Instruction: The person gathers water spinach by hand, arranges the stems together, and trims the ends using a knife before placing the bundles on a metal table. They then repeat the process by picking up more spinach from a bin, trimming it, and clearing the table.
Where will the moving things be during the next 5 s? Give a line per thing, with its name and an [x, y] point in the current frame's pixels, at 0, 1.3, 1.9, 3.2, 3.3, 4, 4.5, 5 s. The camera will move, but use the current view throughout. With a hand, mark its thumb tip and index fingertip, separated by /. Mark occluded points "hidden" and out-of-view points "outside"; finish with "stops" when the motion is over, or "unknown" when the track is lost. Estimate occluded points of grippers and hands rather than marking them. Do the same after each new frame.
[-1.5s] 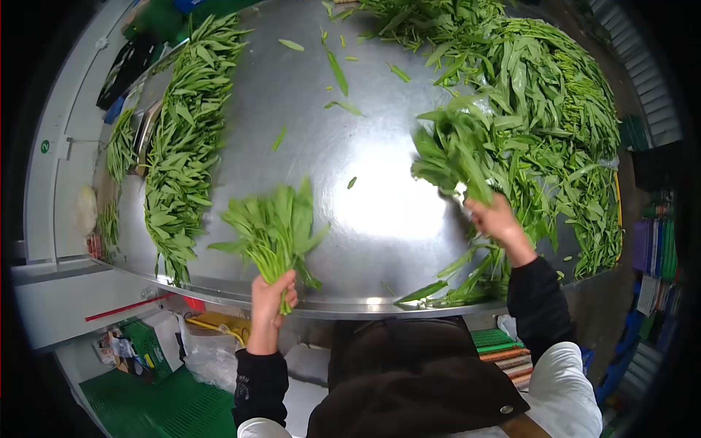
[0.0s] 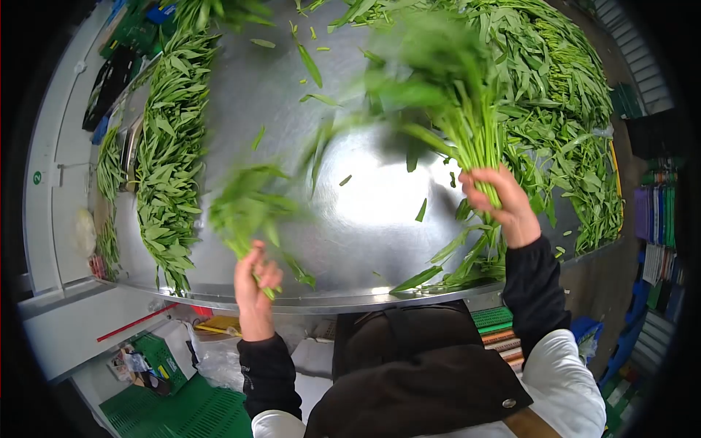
bunch of water spinach: [252, 219] [351, 187] [355, 184] [363, 188] stops
left hand: [254, 249]/[260, 246] [366, 240]/[377, 224] [369, 246]/[380, 227] [385, 240]/[393, 229] [379, 239]/[381, 228] [381, 236]/[395, 229] [393, 242]/[390, 227] [397, 243]/[393, 230]
right hand: [472, 173]/[466, 179] [371, 223]/[371, 213] [372, 228]/[376, 219] [399, 222]/[405, 201] [388, 224]/[387, 210] [401, 209]/[400, 208] [399, 210]/[401, 208] [408, 221]/[415, 227]

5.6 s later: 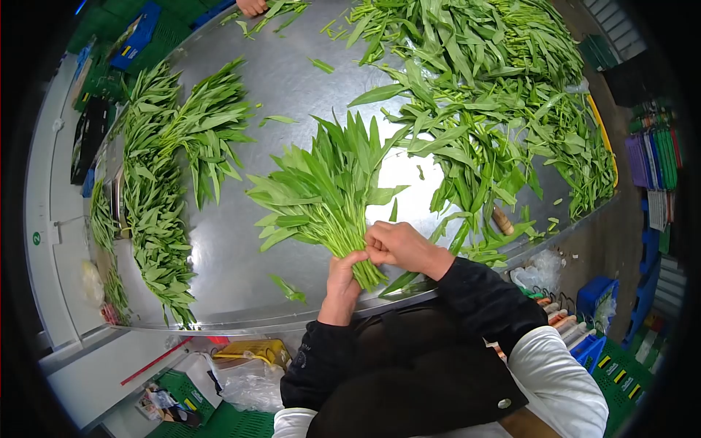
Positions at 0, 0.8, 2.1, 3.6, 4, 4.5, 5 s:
bunch of water spinach: [331, 199] [326, 200] [313, 236] [334, 220] [311, 230] [300, 249] [263, 281]
left hand: [365, 253]/[362, 237] [353, 264]/[361, 240] [265, 273]/[266, 251] [290, 273]/[281, 248] [295, 291]/[290, 275] [305, 272]/[301, 254] [285, 313]/[276, 295]
right hand: [371, 250]/[375, 243] [394, 195]/[391, 185] [413, 208]/[405, 205] [324, 263]/[321, 259] [416, 131]/[416, 103] [384, 180]/[340, 212] [365, 213]/[336, 232]

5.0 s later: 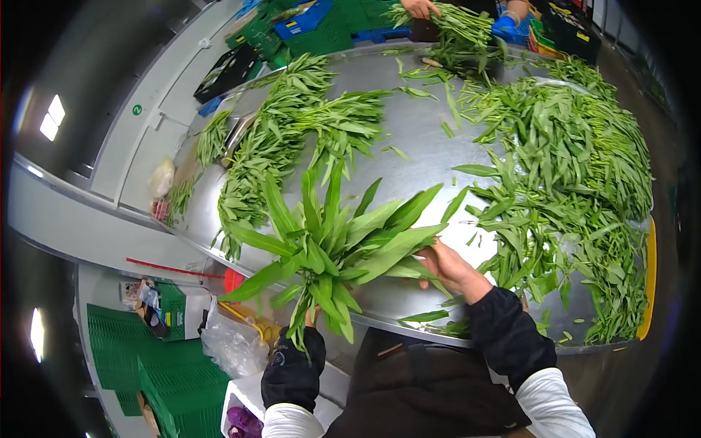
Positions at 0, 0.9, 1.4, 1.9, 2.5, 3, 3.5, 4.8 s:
bunch of water spinach: [329, 250] [294, 236] [287, 234] [226, 243] [244, 215] [236, 224] hidden hidden
pile of loose spinach leaves and trimmings: [526, 241] [526, 241] [526, 241] [526, 241] [526, 241] [526, 241] [529, 252] [636, 270]
left hand: [326, 284]/[328, 268] [292, 279]/[300, 275] [262, 270]/[279, 269] [211, 224]/[212, 223] [221, 206]/[223, 214] [197, 205]/[191, 204] [304, 212]/[302, 200] [494, 205]/[495, 208]
right hand: [428, 234]/[402, 241] [289, 275]/[267, 263] [274, 261]/[266, 255] [224, 241]/[225, 219] [290, 223]/[287, 212] [335, 281]/[334, 273] [518, 298]/[528, 291] [622, 279]/[615, 285]

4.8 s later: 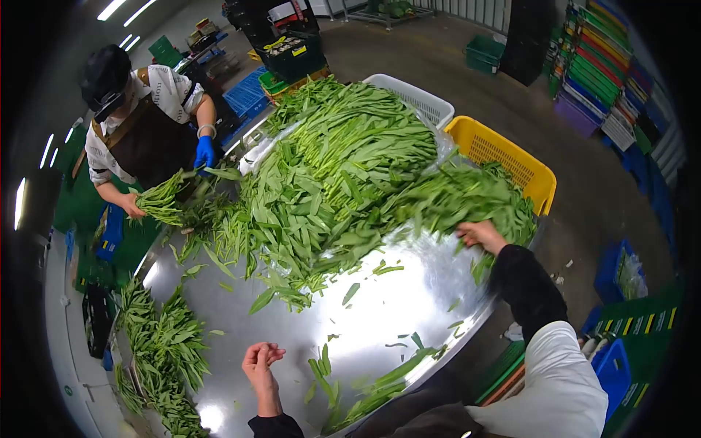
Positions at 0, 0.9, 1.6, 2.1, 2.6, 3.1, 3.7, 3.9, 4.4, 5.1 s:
thick-stemmed bunch of water spinach: [378, 115] [378, 115] [341, 121] [353, 96] [345, 135] [339, 137] [375, 80] [410, 67] [374, 163] [290, 370]
left hand: [263, 346]/[267, 345] [309, 286]/[311, 285] [312, 289]/[313, 288] [315, 276]/[316, 273] [296, 138]/[298, 141] [296, 153]/[291, 147] [315, 157]/[306, 145] [331, 154]/[320, 138] [368, 190]/[308, 115] [287, 378]/[259, 356]
right hand: [461, 225]/[460, 234] [349, 127]/[341, 120] [330, 124]/[315, 118] [335, 92]/[327, 85] [342, 115]/[312, 110] [336, 123]/[318, 121] [362, 75]/[362, 64] [405, 59]/[405, 54] [384, 137]/[355, 119] [412, 317]/[409, 300]

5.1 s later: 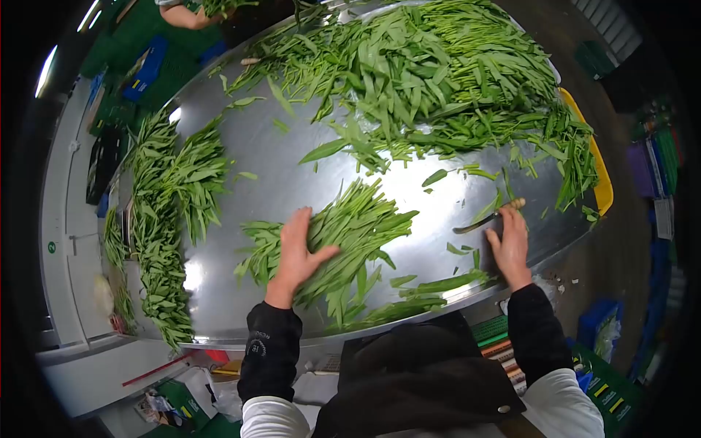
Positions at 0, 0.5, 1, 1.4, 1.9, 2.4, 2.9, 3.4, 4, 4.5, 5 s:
thick-stemmed bunch of water spinach: [334, 241] [337, 241] [342, 234] [326, 236] [326, 238] [322, 236] [321, 241] [334, 253] [334, 231] [344, 235] [350, 218]
curved knife with wooden handle: [490, 218] [488, 216] [476, 218] [404, 221] [433, 238] [397, 231] [419, 255] [456, 216] stops
left hand: [331, 249]/[308, 212] [310, 223]/[307, 218] [344, 199]/[326, 185] [373, 231]/[356, 201] [391, 249]/[359, 201] [381, 231]/[359, 200] [382, 229]/[359, 204] [330, 208]/[310, 181] [331, 286]/[296, 245] [290, 259]/[296, 222] [289, 238]/[316, 225]
right hand: [494, 232]/[500, 213] [492, 225]/[491, 211] [479, 223]/[477, 214] [406, 226]/[405, 212] [427, 244]/[422, 218] [392, 238]/[402, 236] [419, 269]/[427, 267] [440, 249]/[446, 231] [322, 258]/[325, 269] [387, 285]/[381, 285] [414, 280]/[407, 280]

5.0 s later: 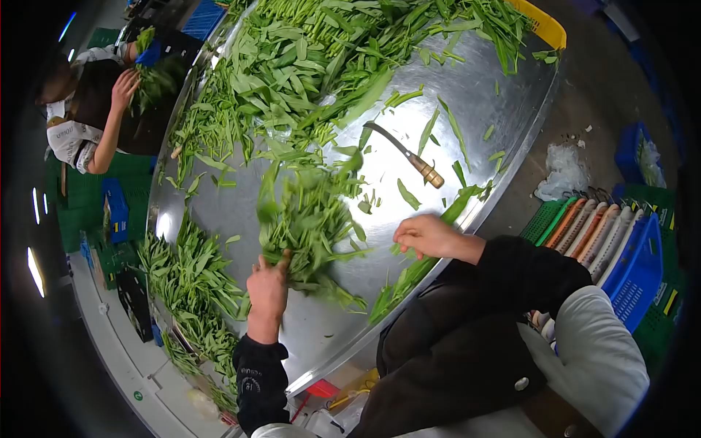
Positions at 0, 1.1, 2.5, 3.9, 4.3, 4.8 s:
thick-stemmed bunch of water spinach: [307, 224] [313, 247] [334, 262] [318, 268] [307, 267] [293, 253]
left hand: [274, 273]/[287, 248] [294, 316]/[288, 273] [295, 325]/[293, 304] [299, 319]/[275, 291] [285, 314]/[260, 291] [282, 304]/[257, 283]
right hand: [400, 240]/[397, 243] [330, 211]/[332, 187] [340, 251]/[353, 248] [348, 198]/[342, 193] [359, 247]/[351, 242] [314, 282]/[336, 278]

